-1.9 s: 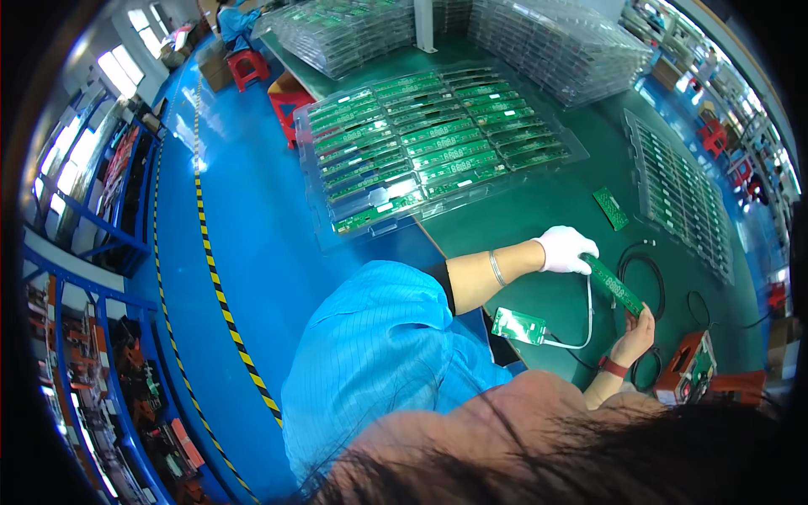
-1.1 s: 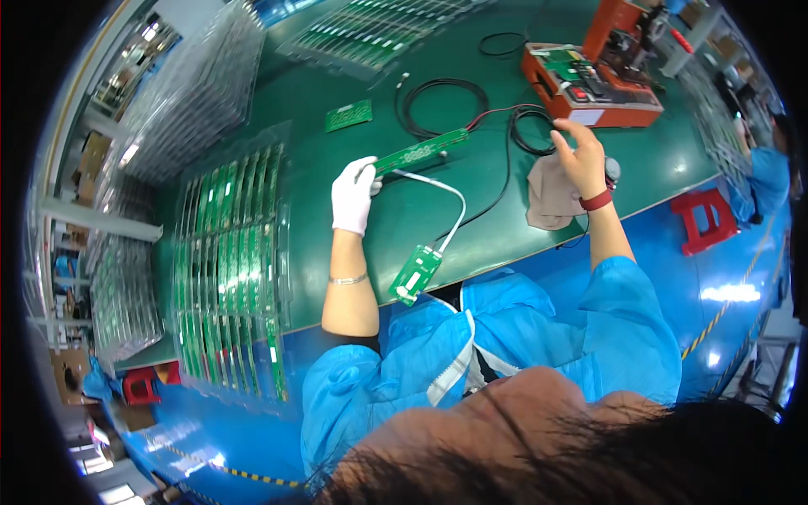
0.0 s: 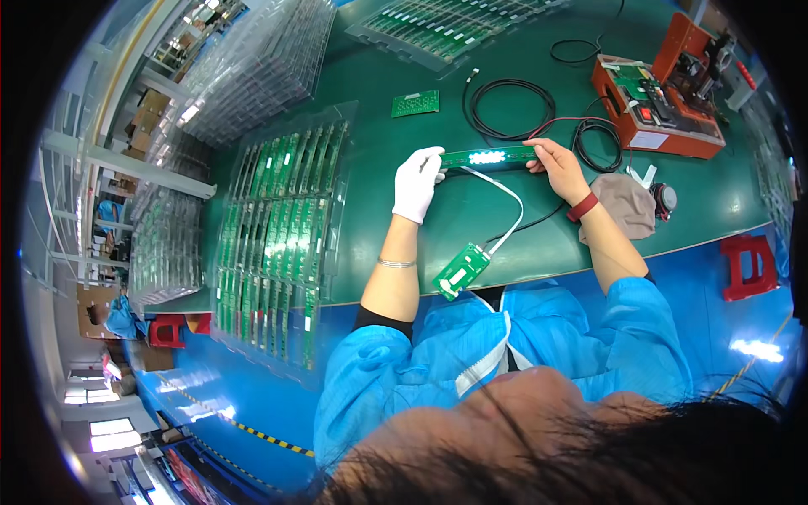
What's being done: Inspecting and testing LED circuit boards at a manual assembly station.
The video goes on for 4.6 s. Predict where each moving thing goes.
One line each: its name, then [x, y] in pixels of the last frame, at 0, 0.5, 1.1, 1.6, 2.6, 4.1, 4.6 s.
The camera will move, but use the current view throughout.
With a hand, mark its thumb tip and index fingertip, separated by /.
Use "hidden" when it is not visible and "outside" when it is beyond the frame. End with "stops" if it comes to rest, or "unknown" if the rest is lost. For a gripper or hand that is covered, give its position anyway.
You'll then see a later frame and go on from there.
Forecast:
left hand: [433, 159]/[439, 151] [425, 157]/[435, 150] [425, 158]/[436, 151] [427, 157]/[434, 149] [429, 160]/[425, 142] [430, 159]/[436, 153] [443, 160]/[447, 153]

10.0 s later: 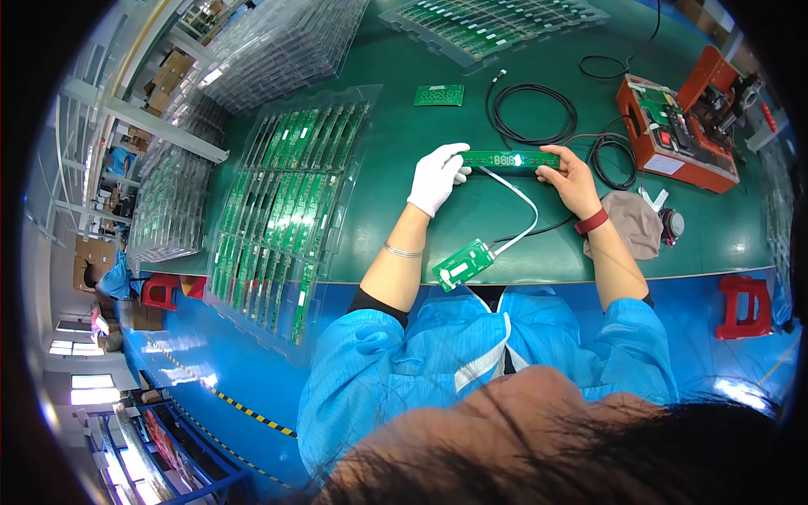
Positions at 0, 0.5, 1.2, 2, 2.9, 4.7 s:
left hand: [456, 162]/[466, 151] [463, 163]/[464, 152] [463, 163]/[463, 153] [463, 162]/[463, 153] [470, 174]/[465, 151] [470, 173]/[465, 151]

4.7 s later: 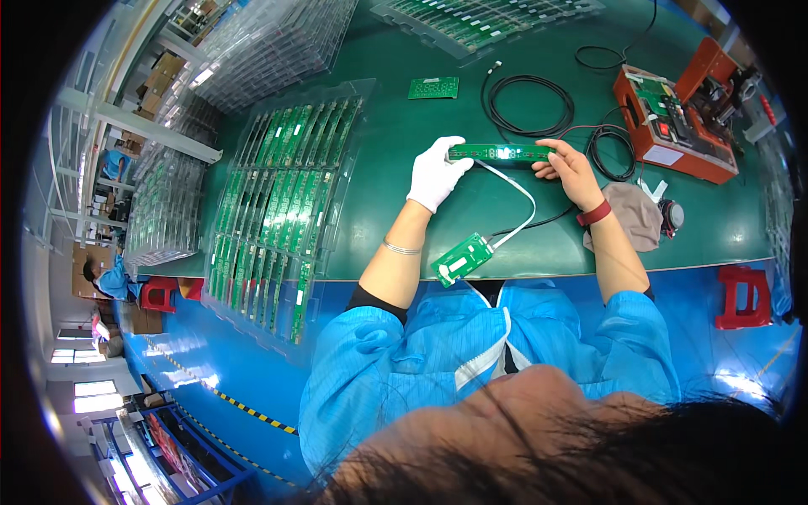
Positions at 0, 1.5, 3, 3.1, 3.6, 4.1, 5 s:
long green LED display circuit board: [502, 153] [504, 149] [505, 151] [506, 152] [511, 144] [527, 147] [511, 111]
white ribbon test cable: [532, 199] [532, 199] [532, 199] [532, 199] [532, 199] [532, 199] [559, 242]
left hand: [466, 166]/[461, 144] [469, 164]/[462, 143] [470, 167]/[462, 146] [471, 168]/[464, 148] [476, 163]/[469, 146] [491, 175]/[495, 144] [505, 156]/[502, 121]
right hand: [552, 157]/[538, 143] [670, 208]/[678, 182] [646, 149]/[651, 126] [646, 146]/[651, 125] [558, 147]/[550, 130] [559, 136]/[545, 124] [509, 177]/[510, 178]

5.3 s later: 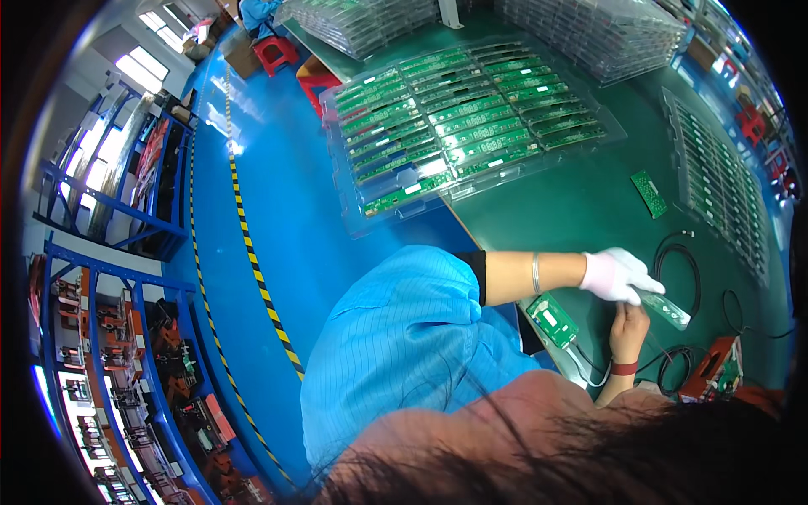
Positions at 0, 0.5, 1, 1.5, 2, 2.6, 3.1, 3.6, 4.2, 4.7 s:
long green LED display circuit board: [659, 304] [518, 157] [402, 174] [398, 173] [406, 173] stops
long green LED display circuit board: hidden hidden hidden hidden [392, 157] [388, 153] [582, 185] [624, 273] [621, 253] [609, 244]
white ribbon test cable: [601, 381] [603, 378] [601, 378] [604, 377] [603, 381] [602, 378] [607, 379] [617, 379] [612, 379] [611, 376]
left hand: [633, 294]/[657, 279] [496, 174]/[505, 162] [390, 172]/[397, 164] [387, 172]/[395, 167] [384, 161]/[384, 156] [383, 158]/[379, 152] [564, 195]/[578, 167] [626, 270]/[638, 265] [610, 254]/[621, 254] [606, 250]/[616, 254]
right hand: [621, 300]/[620, 298] [641, 294]/[635, 287] [642, 293]/[636, 285] [641, 294]/[635, 286] [640, 296]/[634, 287] [639, 291]/[635, 283] [636, 294]/[633, 284] [655, 297]/[645, 291] [645, 297]/[638, 292] [650, 301]/[645, 291]

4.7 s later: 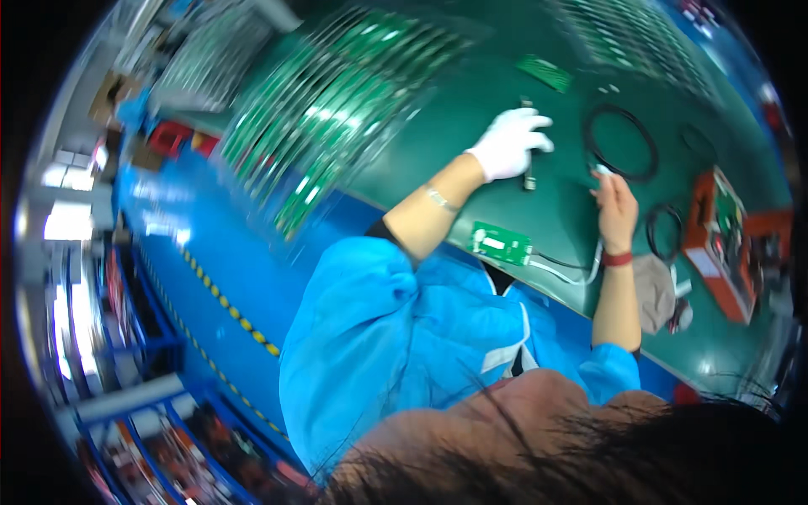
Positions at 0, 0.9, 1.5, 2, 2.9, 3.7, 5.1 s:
wide green circuit board with white label: hidden hidden [298, 146] [286, 157] [320, 128] [433, 123] [434, 123]
left hand: [528, 152]/[541, 150] [527, 156]/[533, 142] [310, 148]/[303, 128] [283, 164]/[280, 153] [312, 140]/[322, 125] [408, 130]/[417, 123] [271, 151]/[270, 149]

